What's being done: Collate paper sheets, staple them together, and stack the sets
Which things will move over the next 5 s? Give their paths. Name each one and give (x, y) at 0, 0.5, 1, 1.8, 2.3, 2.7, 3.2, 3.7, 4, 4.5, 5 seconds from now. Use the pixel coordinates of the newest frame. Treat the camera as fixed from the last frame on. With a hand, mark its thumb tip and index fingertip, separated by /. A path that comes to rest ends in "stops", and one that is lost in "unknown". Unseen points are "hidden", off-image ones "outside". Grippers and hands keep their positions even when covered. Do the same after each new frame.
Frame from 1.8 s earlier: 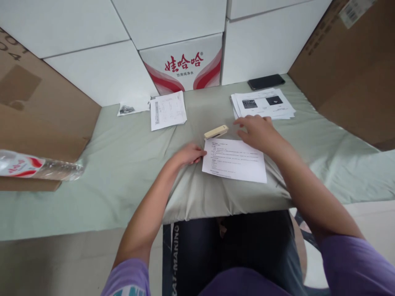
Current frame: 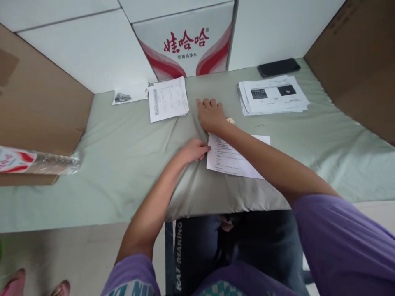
paper set with printed text: (235, 156) (234, 157) (237, 154) (241, 155) (240, 140) (239, 136) (262, 107) (280, 78) (277, 87) (275, 93) (269, 97)
left hand: (210, 148)/(204, 155) (209, 148)/(204, 156) (210, 149)/(203, 157) (211, 150)/(206, 159) (208, 139)/(204, 148) (212, 141)/(210, 150) (212, 141)/(212, 145) (213, 142)/(212, 148) stops
right hand: (200, 113)/(198, 101) (197, 114)/(199, 105) (205, 113)/(204, 115) (228, 126)/(224, 121) (283, 135)/(274, 135) (267, 138)/(264, 146) (297, 111)/(297, 122) (312, 85)/(312, 92) (309, 92)/(306, 99) (305, 95)/(307, 99) (297, 100)/(302, 98)

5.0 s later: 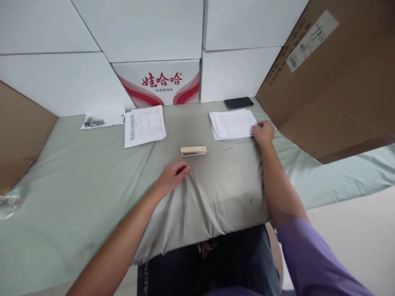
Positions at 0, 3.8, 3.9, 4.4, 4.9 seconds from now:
paper set with gray-banded form: (144, 126) (172, 163) (179, 162) (183, 161) (188, 157)
left hand: (189, 168)/(188, 175) (135, 157)/(131, 149) (147, 159)/(147, 151) (165, 167)/(164, 162) (171, 169)/(170, 159)
right hand: (254, 128)/(258, 126) (201, 154)/(198, 148) (203, 153)/(200, 149) (208, 158)/(206, 160) (204, 159)/(202, 158)

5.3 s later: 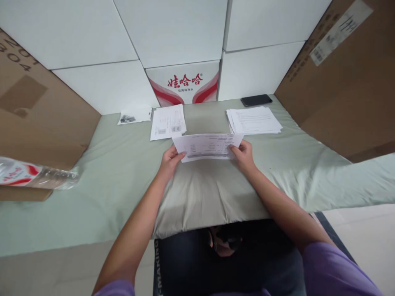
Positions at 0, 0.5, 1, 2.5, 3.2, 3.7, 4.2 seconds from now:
paper set with gray-banded form: (207, 146) (207, 149) (197, 163) (218, 173) stops
left hand: (187, 153)/(187, 146) (188, 153)/(189, 149) (188, 158)/(188, 158) (196, 162)/(188, 169) stops
right hand: (228, 147)/(225, 146) (227, 149)/(224, 151) (221, 146)/(216, 145) (229, 156)/(225, 156) (209, 137)/(208, 137) (203, 132)/(201, 133) (200, 132)/(198, 132)

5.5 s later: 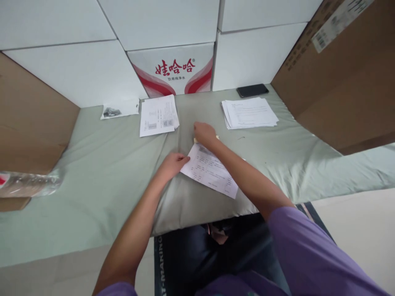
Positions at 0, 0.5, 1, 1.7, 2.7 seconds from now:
paper set with gray-banded form: (210, 170) (209, 171) (200, 169) (201, 130) (254, 107)
left hand: (191, 158)/(185, 167) (187, 160)/(181, 168) (176, 162)/(170, 169) (172, 149)/(172, 152) (174, 148)/(172, 156)
right hand: (196, 130)/(194, 132) (223, 130)/(218, 131) (215, 137)/(215, 143) (227, 132)/(226, 134) (274, 106)/(273, 110)

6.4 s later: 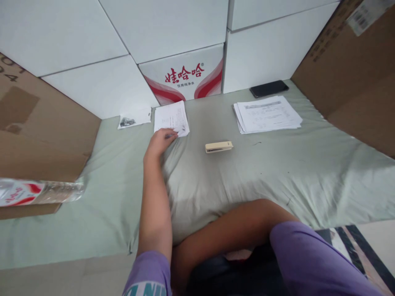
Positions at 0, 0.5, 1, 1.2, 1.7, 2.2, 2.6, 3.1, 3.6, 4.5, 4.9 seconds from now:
paper set with QR codes: (171, 119) (159, 113) (165, 130) (188, 167) (203, 167) (211, 158) (213, 157) (213, 158) (198, 177) (215, 196) (219, 190)
left hand: (177, 136)/(179, 135) (145, 117)/(144, 115) (104, 134)/(91, 104) (140, 153)/(137, 137) (169, 155)/(168, 144) (191, 156)/(191, 148) (193, 154)/(194, 150) (192, 154)/(192, 148) (174, 150)/(182, 156) (196, 169)/(195, 168) (198, 165)/(196, 166)

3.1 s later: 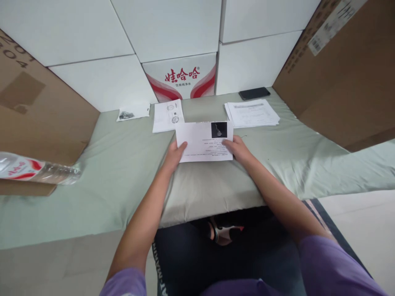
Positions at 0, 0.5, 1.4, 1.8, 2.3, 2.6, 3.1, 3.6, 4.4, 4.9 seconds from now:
paper set with QR codes: (205, 141) (192, 155) (205, 172) (209, 170) stops
left hand: (187, 142)/(187, 138) (171, 137)/(178, 144) (190, 154)/(189, 155) (192, 152)/(190, 154) (189, 153)/(186, 158) stops
right hand: (222, 142)/(219, 142) (212, 159)/(203, 156) (211, 153)/(207, 154) (218, 152)/(211, 152) (221, 144)/(218, 142) (207, 126)/(204, 127) (202, 121)/(199, 121) (200, 122)/(200, 122) (197, 125)/(194, 125) (199, 123)/(194, 123)

